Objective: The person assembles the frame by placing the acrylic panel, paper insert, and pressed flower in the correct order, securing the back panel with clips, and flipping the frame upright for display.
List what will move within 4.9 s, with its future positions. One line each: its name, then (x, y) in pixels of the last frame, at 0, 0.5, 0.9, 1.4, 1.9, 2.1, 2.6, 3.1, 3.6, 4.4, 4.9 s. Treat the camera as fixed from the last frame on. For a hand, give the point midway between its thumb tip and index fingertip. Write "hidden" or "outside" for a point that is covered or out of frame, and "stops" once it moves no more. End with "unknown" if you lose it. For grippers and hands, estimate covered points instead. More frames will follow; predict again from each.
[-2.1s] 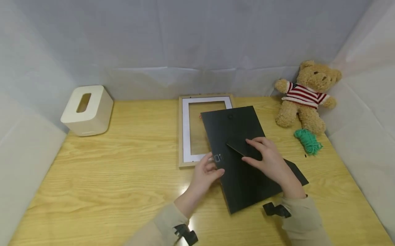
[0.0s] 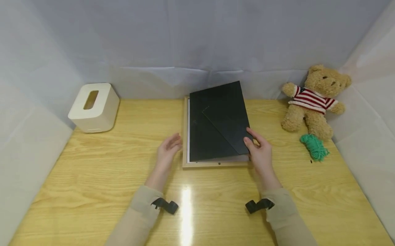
right hand: (240, 132) (238, 134) (235, 137) (236, 138) (234, 140) (234, 141) (232, 143) (234, 142) (236, 137) stops

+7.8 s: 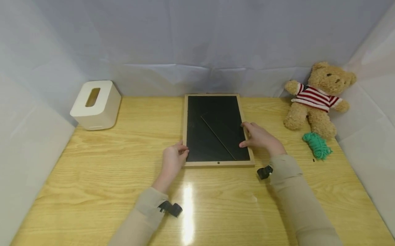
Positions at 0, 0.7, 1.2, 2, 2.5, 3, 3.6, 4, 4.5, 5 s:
left hand: (184, 149) (184, 149) (181, 121) (185, 114) (184, 115) (184, 115) (184, 115) (184, 115) (182, 117) (183, 138)

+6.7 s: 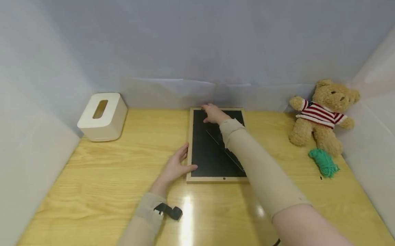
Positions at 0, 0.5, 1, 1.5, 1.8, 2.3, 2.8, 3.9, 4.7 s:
right hand: (197, 114) (197, 116) (198, 116) (197, 116) (198, 116) (201, 124) (214, 162) (194, 171) (195, 170)

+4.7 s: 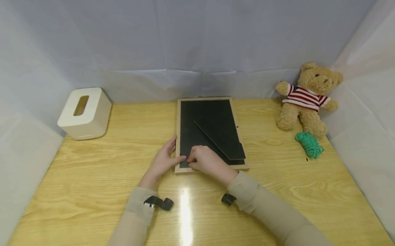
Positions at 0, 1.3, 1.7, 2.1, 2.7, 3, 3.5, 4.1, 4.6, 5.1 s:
black back panel with kickstand: (209, 133) (209, 133) (209, 133) (210, 130) (215, 119) (209, 115) (199, 114) (198, 110) (203, 112) (214, 116)
wooden picture frame with pressed flower: (209, 134) (209, 134) (209, 134) (210, 132) (215, 120) (210, 114) (199, 113) (198, 106) (203, 106) (212, 109)
left hand: (176, 144) (175, 144) (175, 144) (175, 143) (174, 139) (168, 130) (155, 121) (151, 125) (158, 130) (171, 144)
right hand: (184, 162) (232, 130) (232, 132) (234, 129) (245, 120) (246, 122) (239, 123) (233, 118) (221, 136) (227, 142)

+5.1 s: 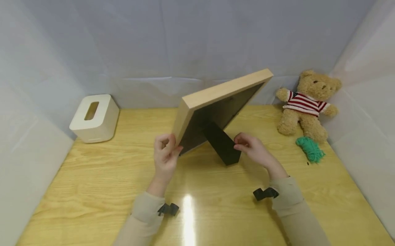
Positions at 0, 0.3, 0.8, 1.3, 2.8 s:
black back panel with kickstand: (215, 118) (220, 125) (221, 138) (227, 144) hidden
wooden picture frame with pressed flower: (213, 112) (219, 115) (222, 122) (226, 124) (229, 120)
left hand: (174, 143) (177, 150) (182, 155) (187, 157) (218, 157)
right hand: (228, 145) (232, 149) (251, 120) (245, 110) (254, 120)

